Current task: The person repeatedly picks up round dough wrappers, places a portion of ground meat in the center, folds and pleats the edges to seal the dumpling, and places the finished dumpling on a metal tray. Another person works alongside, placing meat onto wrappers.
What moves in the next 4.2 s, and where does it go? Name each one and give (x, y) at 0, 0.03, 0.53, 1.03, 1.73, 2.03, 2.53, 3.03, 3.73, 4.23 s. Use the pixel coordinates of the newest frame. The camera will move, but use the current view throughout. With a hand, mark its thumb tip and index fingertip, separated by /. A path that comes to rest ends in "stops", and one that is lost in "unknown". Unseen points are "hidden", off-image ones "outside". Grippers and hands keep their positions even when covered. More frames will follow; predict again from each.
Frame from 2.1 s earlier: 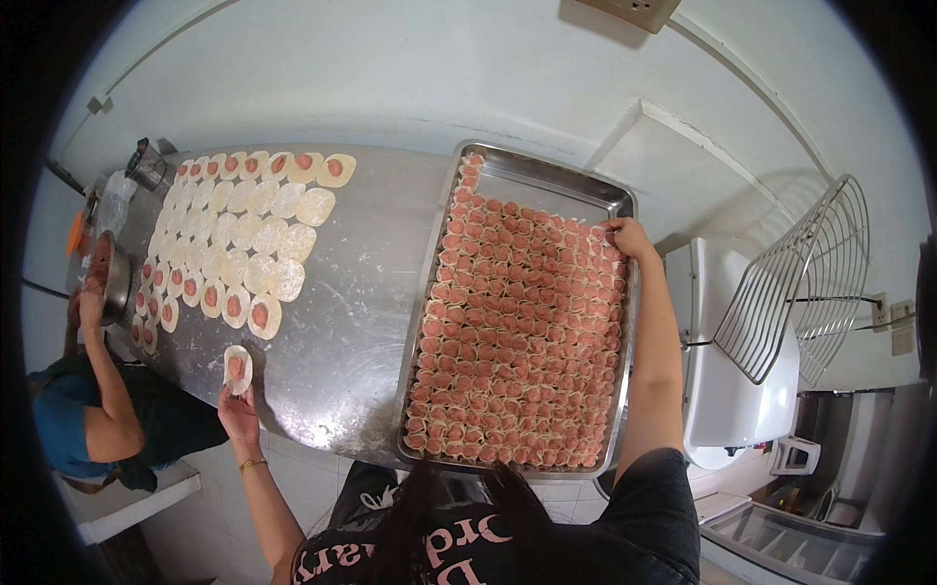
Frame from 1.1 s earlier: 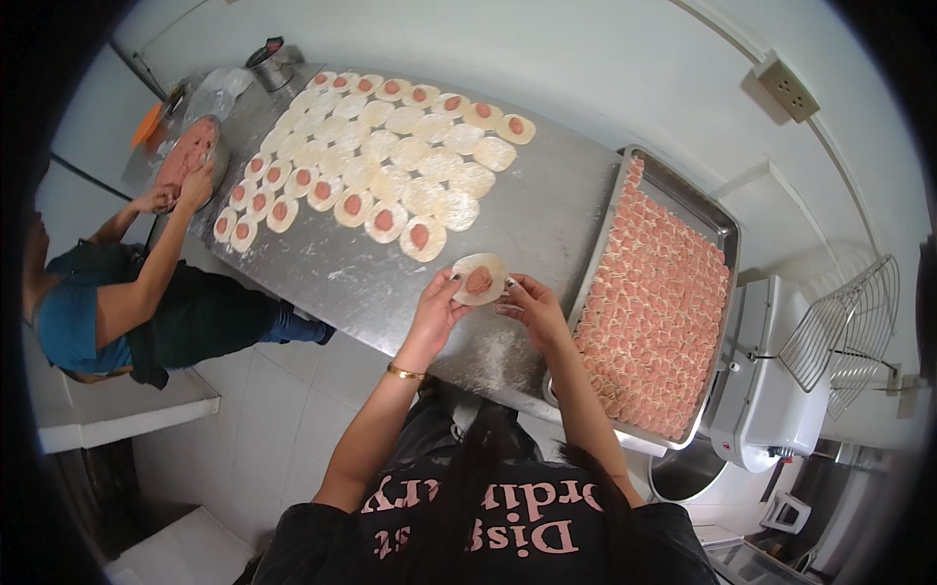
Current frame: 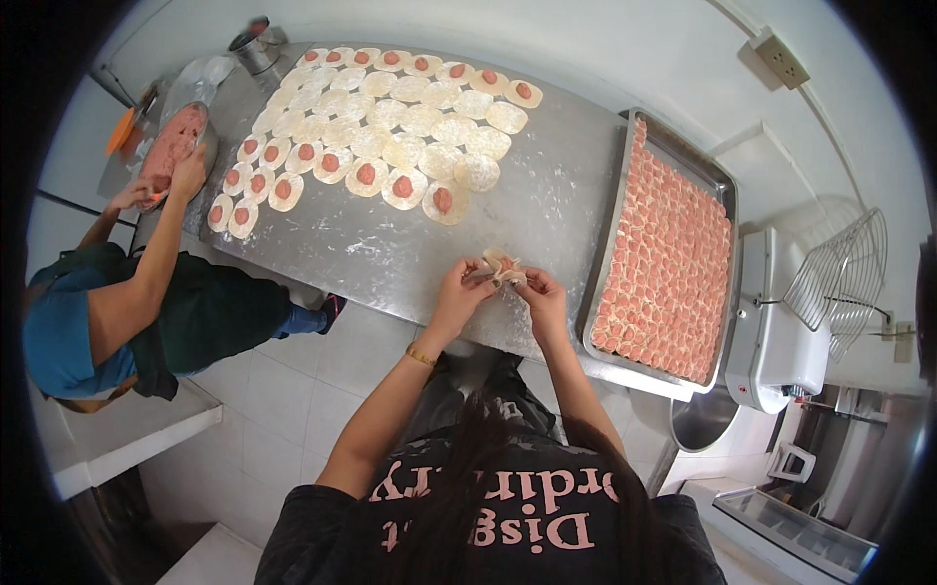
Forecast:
dumpling wrapper with meat: (504, 268) (505, 268) (505, 287) (513, 296) (513, 296) (514, 293) (515, 294) (515, 291) (487, 283) (713, 210)
small metal shaping tool: (477, 276) (479, 274) (484, 289) (497, 294) (498, 295) (501, 295) (500, 296) (502, 292) (459, 306) (429, 315)
left hand: (490, 275)/(487, 265) (490, 277)/(487, 267) (497, 297)/(493, 285) (513, 299)/(503, 286) (506, 308)/(499, 291) (508, 306)/(501, 290) (511, 300)/(500, 290) (507, 301)/(504, 288) (486, 290)/(482, 280) (430, 326)/(428, 316)
right hand: (514, 283)/(516, 267) (515, 284)/(517, 268) (519, 293)/(515, 274) (525, 300)/(518, 284) (527, 297)/(522, 281) (520, 297)/(515, 279) (527, 305)/(517, 283) (523, 297)/(517, 277) (508, 301)/(496, 283) (709, 212)/(712, 200)

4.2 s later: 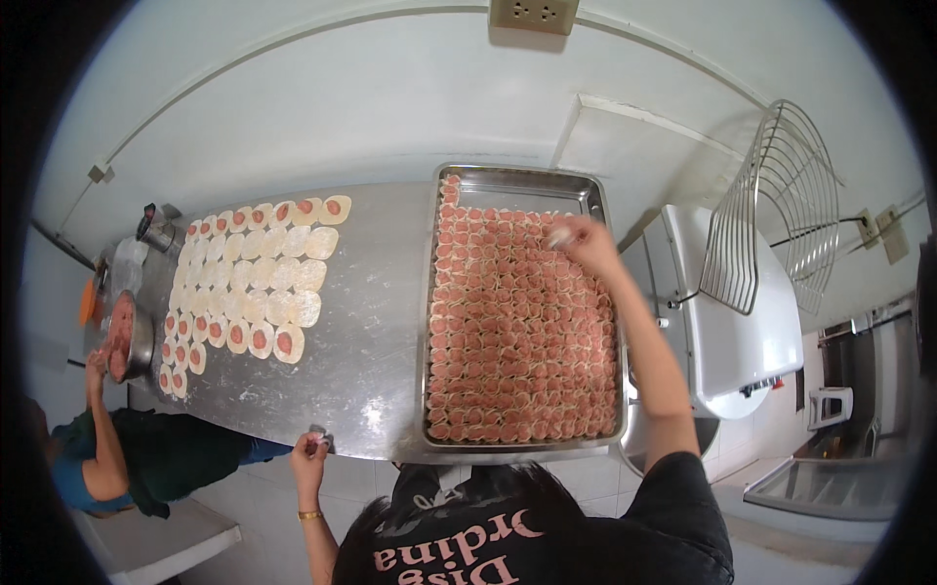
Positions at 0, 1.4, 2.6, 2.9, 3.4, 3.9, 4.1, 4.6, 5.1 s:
dumpling wrapper with meat: (561, 237) (584, 216) hidden hidden hidden hidden hidden hidden hidden
dumpling wrapper with meat: (179, 382) (179, 382) (179, 382) (179, 382) (179, 382) (179, 382) (179, 382) (184, 379) (199, 388)
small metal shaping tool: (321, 437) (357, 460) (352, 458) (355, 456) (342, 459) (229, 413) hidden hidden hidden
left hand: (324, 446)/(320, 439) (363, 473)/(357, 460) (358, 473)/(349, 460) (359, 475)/(347, 463) (350, 471)/(339, 461) (230, 412)/(230, 412) (192, 399)/(195, 404) (188, 387)/(188, 391) (221, 401)/(214, 391)
right hand: (556, 242)/(556, 225) (586, 220)/(585, 218) (582, 221)/(578, 216) (588, 219)/(586, 217) (592, 218)/(594, 218) (557, 223)/(547, 206) (468, 320)/(454, 303) (388, 382)/(376, 365) (353, 396)/(335, 385)

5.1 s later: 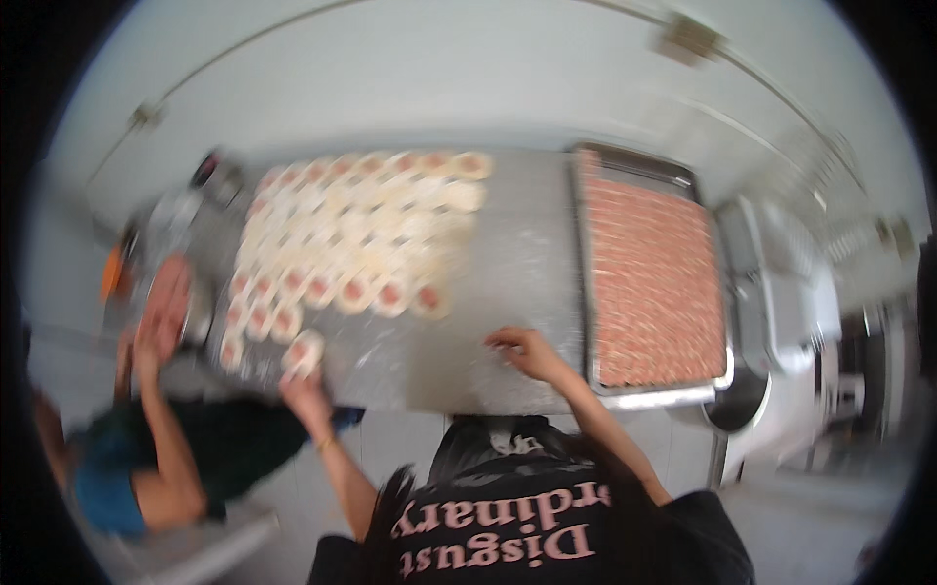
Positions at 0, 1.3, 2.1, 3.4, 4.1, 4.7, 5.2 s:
dumpling wrapper with meat: (302, 354) (468, 352) (487, 353) (502, 370) (501, 363) stops
small metal shaping tool: hidden (457, 360) (469, 358) (492, 373) (490, 367) (496, 365) (495, 362)
left hand: (314, 371)/(303, 361) (461, 360)/(463, 346) (479, 362)/(474, 352) (507, 378)/(494, 366) (500, 374)/(492, 363) (505, 372)/(497, 361) (504, 367)/(497, 356)
right hand: (509, 351)/(489, 341) (491, 353)/(484, 342) (506, 359)/(501, 344) (522, 370)/(509, 356) (516, 362)/(507, 348) stops

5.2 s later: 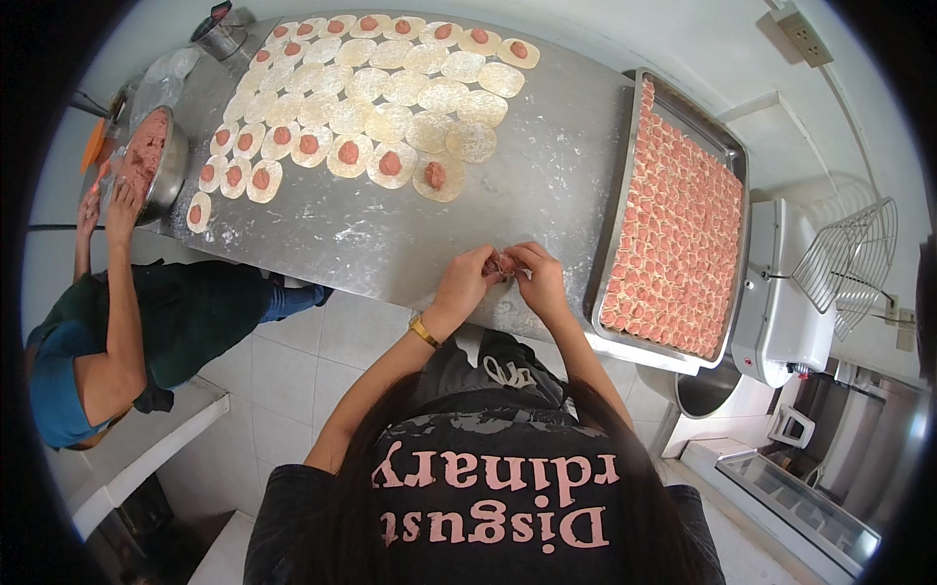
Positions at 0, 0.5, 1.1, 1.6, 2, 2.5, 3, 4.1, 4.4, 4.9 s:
dumpling wrapper with meat: (505, 263) (500, 263) (660, 111) (643, 110) (645, 111) hidden hidden hidden hidden hidden
dumpling wrapper with meat: (198, 212) (198, 212) (198, 212) (198, 212) (198, 212) (198, 212) (198, 212) (395, 223) (465, 243) (476, 247)
small metal shaping tool: (492, 266) (468, 267) (441, 269) (442, 273) (443, 273) (451, 270) (218, 237) hidden hidden hidden
left hand: (500, 273)/(495, 260) (491, 270)/(489, 255) (448, 267)/(444, 269) (449, 273)/(442, 274) (452, 271)/(443, 274) (462, 268)/(451, 269) (225, 235)/(220, 239) (396, 217)/(399, 218) (467, 231)/(459, 226) (459, 251)/(465, 234)
right hand: (518, 268)/(509, 252) (507, 273)/(498, 252) (653, 120)/(656, 107) (648, 116)/(643, 108) (649, 118)/(642, 106) (654, 116)/(649, 112) (703, 181)/(704, 167) (448, 200)/(438, 193) (496, 229)/(488, 225) (491, 259)/(489, 240)

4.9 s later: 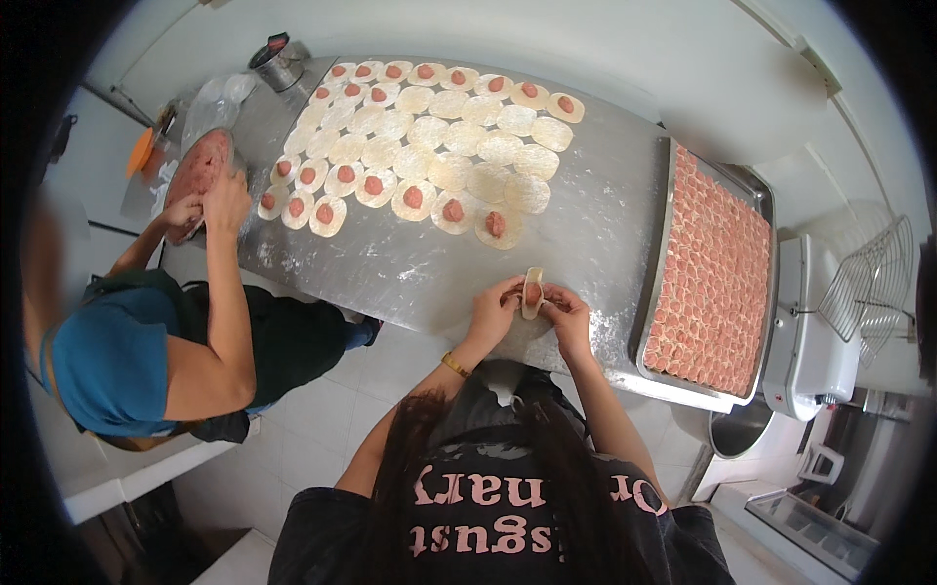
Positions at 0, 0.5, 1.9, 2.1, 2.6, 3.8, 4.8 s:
dumpling wrapper with meat: (531, 292) (534, 290) (545, 323) (546, 324) (548, 319) (705, 161) (695, 166)
small metal shaping tool: hidden hidden hidden hidden hidden (417, 359) (477, 342)
left hand: (514, 296)/(519, 280) (520, 296)/(519, 284) (539, 332)/(532, 319) (540, 335)/(533, 319) (539, 326)/(533, 313) (426, 370)/(421, 361) (480, 358)/(478, 347)
right hand: (543, 304)/(541, 286) (544, 306)/(543, 293) (558, 328)/(552, 311) (556, 333)/(550, 313) (556, 323)/(551, 298) (698, 167)/(695, 155) (691, 173)/(683, 164)

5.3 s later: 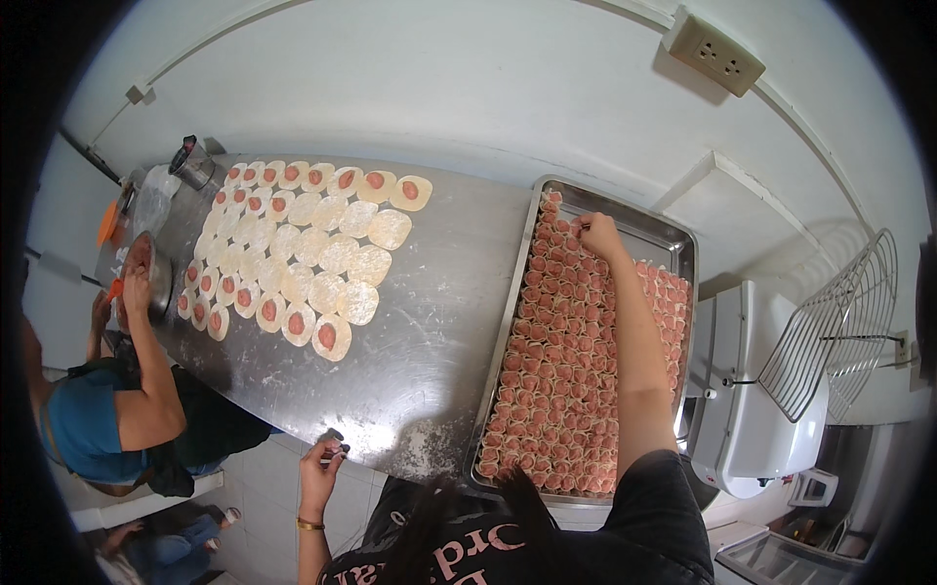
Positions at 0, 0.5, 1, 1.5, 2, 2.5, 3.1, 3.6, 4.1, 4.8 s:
dumpling wrapper with meat: (217, 322) (217, 322) (217, 322) (217, 322) (217, 322) (220, 319) (340, 399) (358, 401) (346, 401) (364, 420)
small metal shaping tool: (334, 445) (323, 423) (278, 360) hidden hidden hidden hidden hidden (350, 395) (363, 413)
left hand: (340, 456)/(337, 447) (325, 424)/(321, 417) (283, 361)/(279, 358) (249, 336)/(245, 339) (237, 327)/(234, 331) (230, 320)/(229, 324) (337, 390)/(349, 375) (363, 396)/(367, 381) (354, 401)/(351, 391) (370, 419)/(365, 412)
right hand: (580, 230)/(573, 221) (593, 222)/(585, 201) (586, 260)/(576, 247) (546, 314)/(541, 299) (505, 387)/(500, 375) (470, 405)/(461, 394) (379, 388)/(377, 388) (394, 399)/(390, 381) (378, 404)/(376, 390) (388, 418)/(384, 396)

